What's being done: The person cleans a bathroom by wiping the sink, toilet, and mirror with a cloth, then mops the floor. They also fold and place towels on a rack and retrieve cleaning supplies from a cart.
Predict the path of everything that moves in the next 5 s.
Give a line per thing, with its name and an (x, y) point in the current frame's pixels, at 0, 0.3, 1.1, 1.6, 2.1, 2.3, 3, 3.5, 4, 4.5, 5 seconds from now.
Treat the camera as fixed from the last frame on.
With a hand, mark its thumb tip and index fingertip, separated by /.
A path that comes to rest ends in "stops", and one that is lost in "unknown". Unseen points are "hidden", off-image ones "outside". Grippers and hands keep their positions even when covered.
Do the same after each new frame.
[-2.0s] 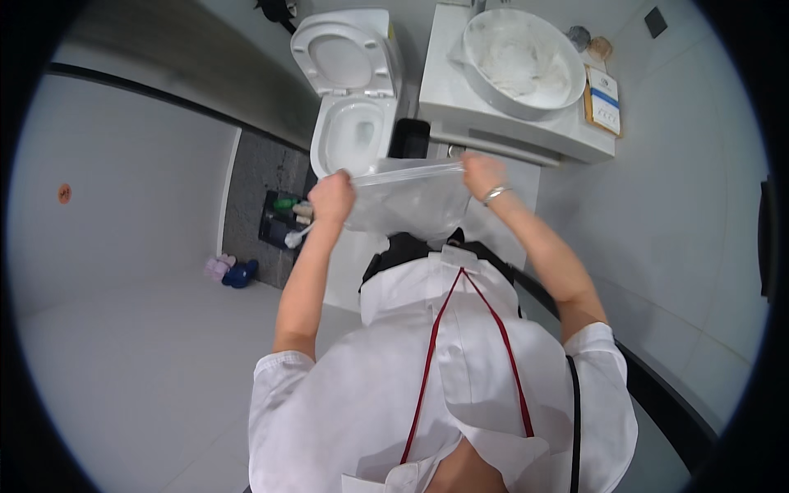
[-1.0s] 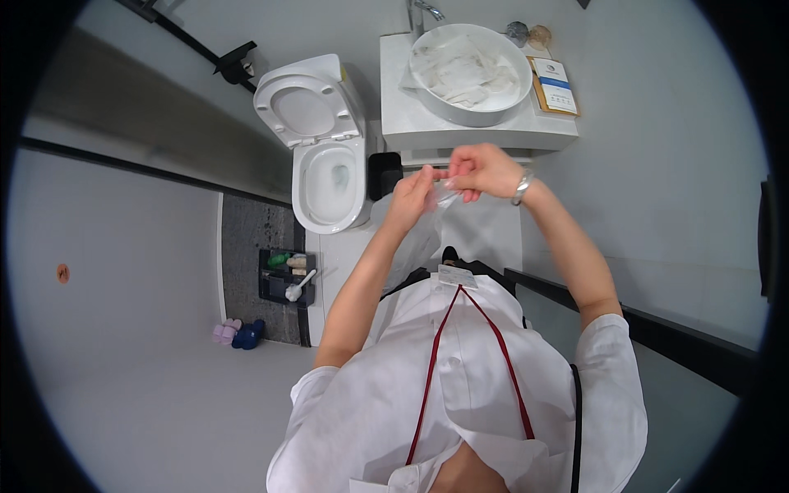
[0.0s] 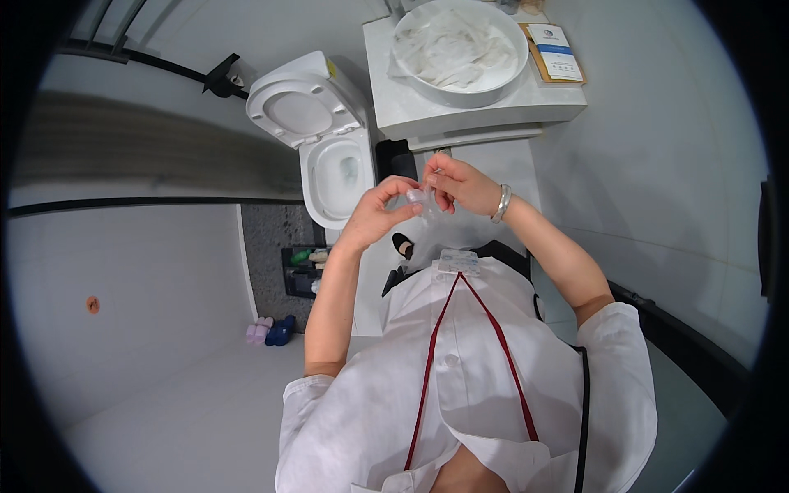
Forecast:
clear plastic trash bag: (434, 224) (421, 225) (436, 225) (431, 232) (434, 236) (439, 237) (441, 226) (418, 246) (380, 271) (369, 268) (406, 274)
black trash bin: (394, 160) (394, 160) (394, 160) (394, 160) (394, 160) (394, 160) (394, 160) (394, 160) (399, 170) (418, 210) (418, 210)
left hand: (419, 210)/(416, 202) (406, 185)/(408, 180) (425, 182)/(427, 177) (425, 184)/(429, 181) (430, 190)/(433, 189) (429, 195)/(436, 192) (428, 203)/(432, 206) (391, 261)/(393, 264) (373, 316)/(371, 318) (378, 306)/(375, 307) (380, 274)/(378, 279)
right hand: (430, 178)/(429, 183) (429, 185)/(426, 190) (437, 178)/(444, 170) (440, 188)/(453, 172) (442, 194)/(447, 189) (441, 190)/(442, 185) (444, 180)/(444, 179) (425, 187)/(435, 188) (410, 195)/(419, 201) (424, 255)/(424, 261) (395, 304)/(392, 309)

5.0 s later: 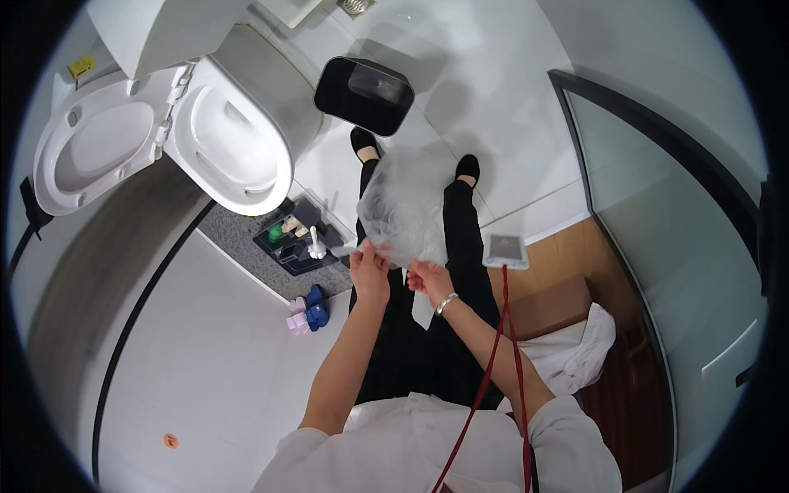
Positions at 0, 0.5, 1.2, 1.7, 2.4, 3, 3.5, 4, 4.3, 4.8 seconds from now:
clear plastic trash bag: (404, 210) (421, 199) (447, 224) (379, 130) (368, 111) (365, 111) (363, 102) (360, 89) (360, 93) (354, 86)
left hand: (366, 240)/(368, 245) (389, 214)/(379, 218) (444, 301)/(463, 290) (364, 207)/(365, 191) (339, 133)/(340, 125) (308, 121)/(306, 119) (306, 108)/(306, 104) (324, 75)/(317, 54) (325, 56)/(323, 63) (354, 96)/(350, 90)
right hand: (413, 261)/(413, 269) (436, 230)/(439, 220) (432, 143)/(426, 135) (352, 103)/(361, 76) (390, 151)/(392, 136) (413, 133)/(429, 108) (400, 128)/(423, 90) (395, 125)/(417, 88) (400, 123)/(413, 86) (381, 126)/(400, 100)

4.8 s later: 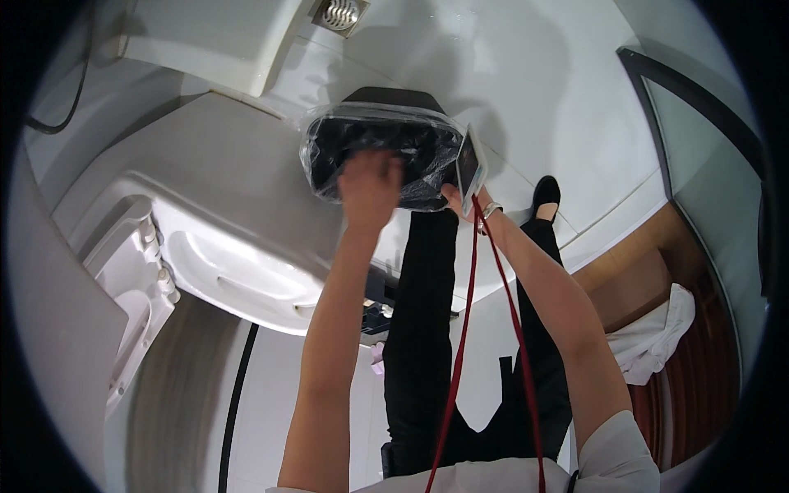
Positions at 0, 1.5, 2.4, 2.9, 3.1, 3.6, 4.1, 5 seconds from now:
black trash bin: (388, 145) (119, 465) hidden hidden hidden hidden hidden hidden
left hand: (391, 166)/(382, 155) (140, 489)/(125, 434) unknown

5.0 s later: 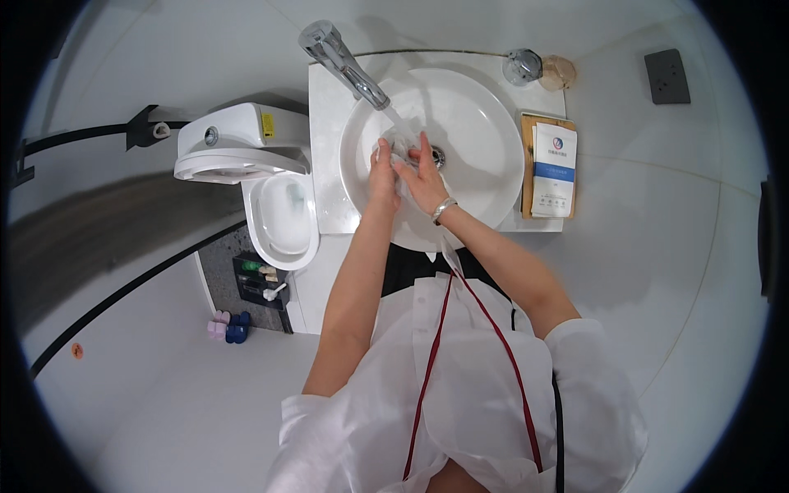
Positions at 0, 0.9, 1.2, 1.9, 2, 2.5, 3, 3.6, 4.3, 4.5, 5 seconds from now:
white cleaning cloth: (402, 148) (402, 161) (392, 129) (398, 154) (400, 147) (391, 148) (400, 164) (402, 186) (413, 160) (406, 182) (402, 182)
left hand: (382, 142)/(391, 146) (380, 140)/(384, 139) (384, 129)/(392, 126) (374, 127)/(374, 122) (384, 127)/(386, 124) (389, 137)/(394, 130) (373, 135)/(387, 129) (389, 161)/(392, 151) (416, 152)/(401, 139) (387, 153)/(399, 134) (408, 154)/(411, 147)
right hand: (400, 160)/(415, 139) (421, 145)/(417, 146) (386, 131)/(398, 119) (401, 138)/(399, 131) (396, 147)/(398, 129) (396, 173)/(409, 143) (322, 96)/(307, 62) (418, 153)/(377, 170) (388, 184)/(390, 167) (399, 195)/(376, 187) (377, 193)/(374, 192)

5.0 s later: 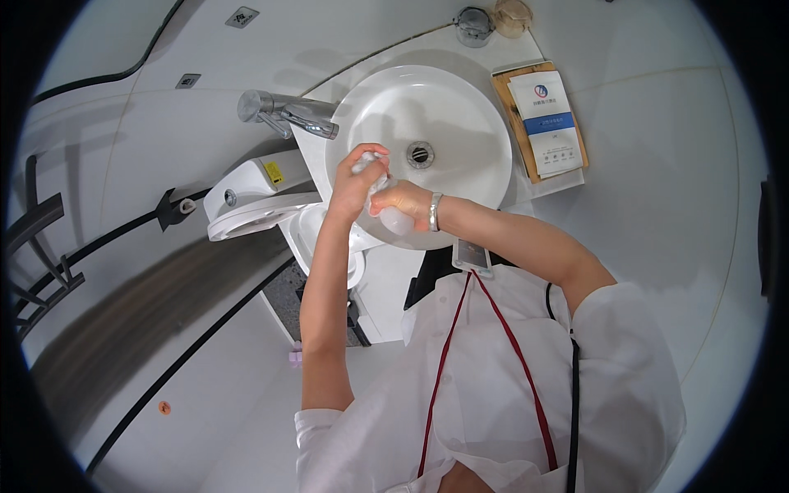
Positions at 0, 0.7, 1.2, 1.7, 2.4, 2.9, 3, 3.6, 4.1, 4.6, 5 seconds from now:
white cleaning cloth: (383, 192) (390, 201) (398, 189) (424, 190) (348, 319) (345, 372) (342, 371) (305, 342) (219, 259) (292, 201) (353, 200)
left hand: (384, 163)/(386, 155) (386, 184)/(398, 143) (404, 149)/(407, 162) (427, 163)/(422, 170) (311, 327)/(328, 314) (346, 363)/(347, 346) (339, 368)/(332, 356) (298, 355)/(289, 337) (294, 329)/(299, 322) (295, 322)/(301, 319) (309, 331)/(315, 329)
right hand: (370, 208)/(371, 207) (397, 206)/(370, 219) (387, 214)/(395, 214) (412, 211)/(422, 200) (364, 288)/(364, 282) (317, 372)/(319, 378) (322, 370)/(324, 375) (299, 330)/(302, 327) (239, 269)/(224, 267) (302, 212)/(287, 204) (350, 197)/(362, 189)

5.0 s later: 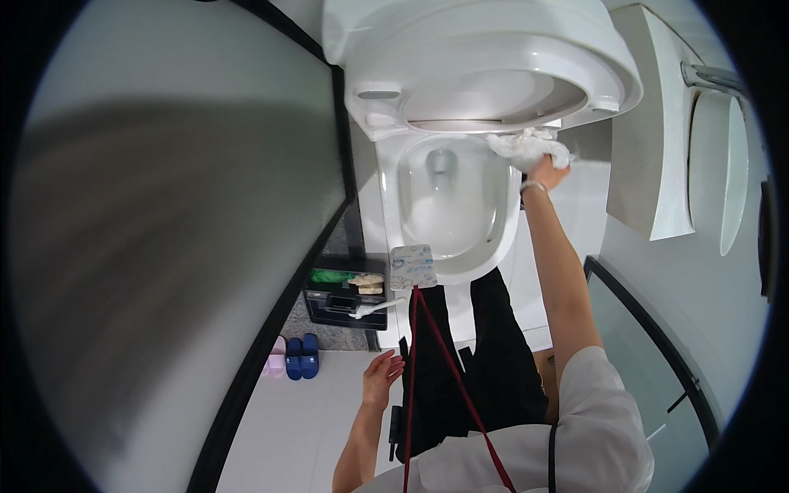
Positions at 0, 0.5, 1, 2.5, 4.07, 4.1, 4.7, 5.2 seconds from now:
white cleaning cloth: (530, 149) (380, 150) (397, 257) (507, 144) (558, 222) (558, 223) (514, 259) (454, 125)
white toilet seat: (487, 96) (487, 96) (487, 96) (487, 96) (498, 95) (500, 95) (456, 225) (460, 219)
left hand: (388, 359)/(393, 352) (395, 351)/(401, 344) (404, 354)/(408, 348) (394, 347)/(398, 341) (499, 81)/(487, 64) (503, 56)/(492, 45) (437, 326)/(443, 311) (437, 321)/(454, 306)
right hand: (536, 145)/(553, 142) (378, 156)/(413, 133) (418, 280)/(407, 272) (469, 145)/(487, 141) (561, 247)/(569, 223) (562, 249)/(569, 225) (531, 317)/(521, 287) (478, 146)/(446, 127)

